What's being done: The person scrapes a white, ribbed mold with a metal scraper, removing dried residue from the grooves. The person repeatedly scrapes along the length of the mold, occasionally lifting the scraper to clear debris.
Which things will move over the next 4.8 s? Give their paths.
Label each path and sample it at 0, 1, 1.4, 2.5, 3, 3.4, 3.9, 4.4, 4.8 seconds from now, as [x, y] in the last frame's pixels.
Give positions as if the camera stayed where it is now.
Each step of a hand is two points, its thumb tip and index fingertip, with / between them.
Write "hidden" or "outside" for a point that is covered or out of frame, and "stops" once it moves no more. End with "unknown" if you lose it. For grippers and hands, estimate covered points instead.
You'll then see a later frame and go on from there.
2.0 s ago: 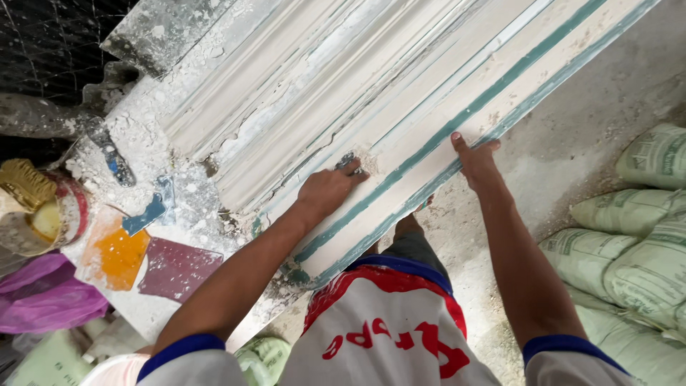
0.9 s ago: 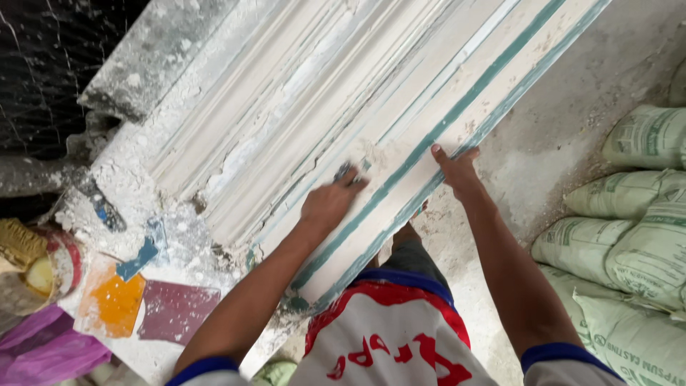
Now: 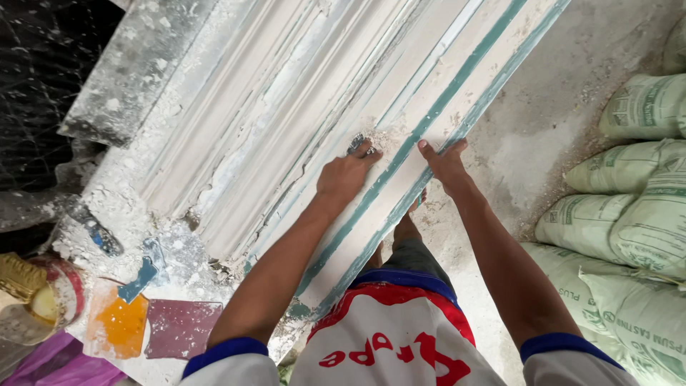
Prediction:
small metal scraper: [358, 146] [397, 91] [388, 109] outside outside outside outside outside outside
left hand: [359, 180]/[382, 165] [404, 124]/[424, 110] [394, 140]/[411, 123] outside outside outside outside outside outside
right hand: [424, 144]/[463, 145] [418, 146]/[467, 148] [420, 151]/[461, 155] [506, 35]/[537, 48] [605, 2]/[584, 12] outside outside outside outside

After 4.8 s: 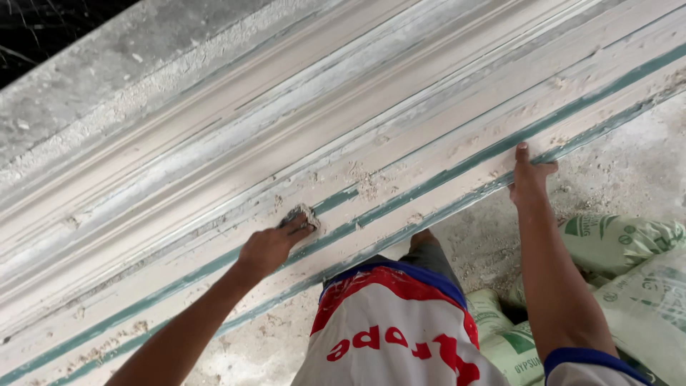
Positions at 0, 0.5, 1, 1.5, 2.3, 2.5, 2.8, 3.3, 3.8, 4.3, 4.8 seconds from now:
small metal scraper: [297, 218] [328, 203] [333, 198] [362, 180] [432, 143] [394, 161] [462, 130] [487, 118] [443, 136] [467, 122] [505, 103]
left hand: [283, 251]/[310, 237] [314, 234]/[340, 225] [321, 232]/[347, 220] [355, 211]/[381, 197] [418, 171]/[442, 163] [386, 193]/[410, 181] [455, 162]/[470, 151] [478, 147]/[503, 137] [433, 164]/[461, 153] [457, 151]/[480, 143] [494, 133]/[518, 124]
right hand: [528, 147]/[562, 167] [528, 151]/[560, 172] [523, 151]/[559, 171] [524, 151]/[557, 171] [525, 148]/[556, 168] [522, 151]/[553, 170] [523, 149]/[552, 170] [525, 150]/[555, 172] [672, 122]/[673, 141] outside outside

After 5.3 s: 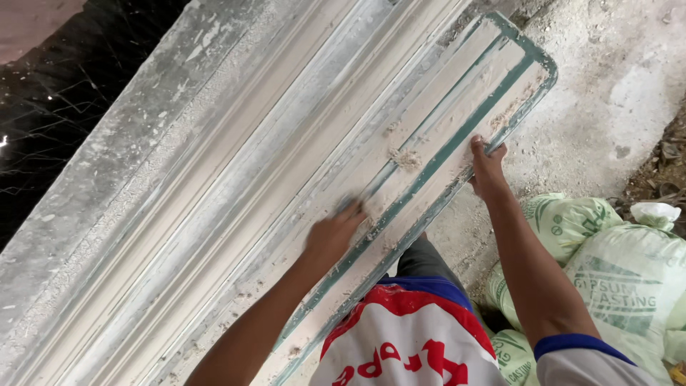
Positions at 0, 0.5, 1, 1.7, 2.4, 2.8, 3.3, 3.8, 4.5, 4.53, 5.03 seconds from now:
small metal scraper: [349, 207] [426, 121] [351, 202] [379, 184] [411, 146] [435, 116] [469, 82] [481, 64] [476, 68] [469, 74] [513, 33]
left hand: [348, 240]/[370, 221] [422, 149]/[445, 135] [346, 236]/[369, 215] [373, 219]/[396, 196] [406, 178]/[430, 155] [427, 149]/[452, 130] [455, 114]/[475, 98] [467, 96]/[491, 80] [473, 100]/[489, 84] [468, 104]/[484, 89] [512, 62]/[525, 48]
right hand: [478, 141]/[503, 149] [497, 126]/[519, 135] [563, 46]/[547, 52] [564, 53]/[539, 62] [566, 51]/[540, 61] [565, 54]/[537, 66] [565, 54]/[537, 69] [568, 51]/[538, 67] stops

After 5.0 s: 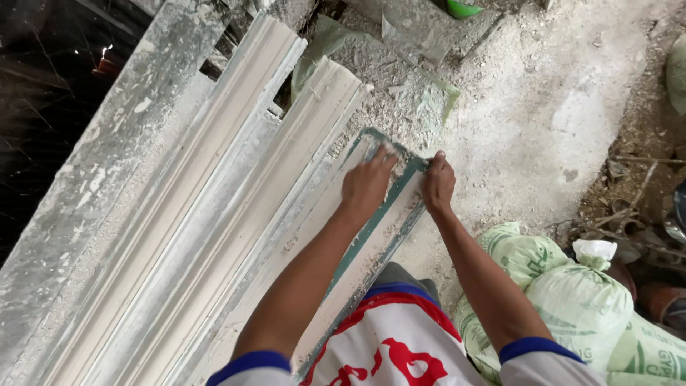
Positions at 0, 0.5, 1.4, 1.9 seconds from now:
small metal scraper: [382, 154] [358, 185] outside [296, 374]
left hand: [384, 182]/[395, 167] [360, 218]/[377, 192] outside [317, 385]/[303, 365]
right hand: [444, 157]/[425, 167] [441, 156]/[422, 165] [447, 291]/[446, 291] [421, 279]/[419, 277]

